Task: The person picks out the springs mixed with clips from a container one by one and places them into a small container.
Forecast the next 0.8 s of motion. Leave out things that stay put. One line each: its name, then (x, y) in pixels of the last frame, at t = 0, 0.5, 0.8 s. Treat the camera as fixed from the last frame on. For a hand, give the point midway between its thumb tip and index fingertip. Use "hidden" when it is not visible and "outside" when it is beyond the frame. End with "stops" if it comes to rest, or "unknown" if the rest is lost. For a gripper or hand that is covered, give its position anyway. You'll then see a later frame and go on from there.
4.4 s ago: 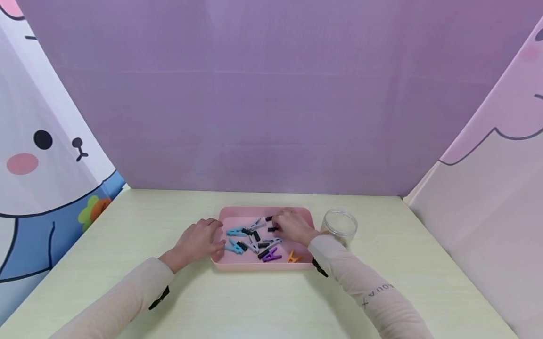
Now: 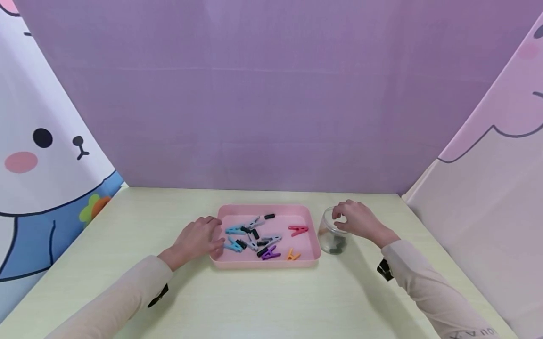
right hand: (334, 223) (329, 214) (319, 209)

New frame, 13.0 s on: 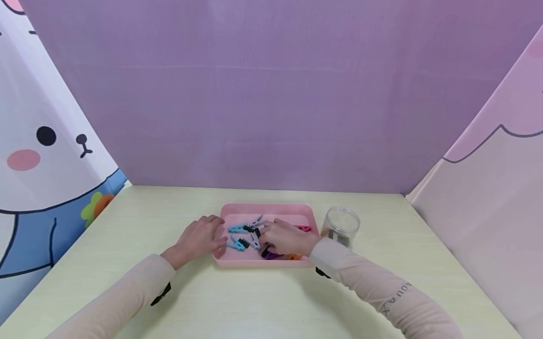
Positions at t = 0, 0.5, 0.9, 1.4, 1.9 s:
black spring: (266, 250) (266, 251) (266, 251) (268, 243) (280, 233)
right hand: (262, 249) (262, 252) (262, 251) (265, 247) (277, 235)

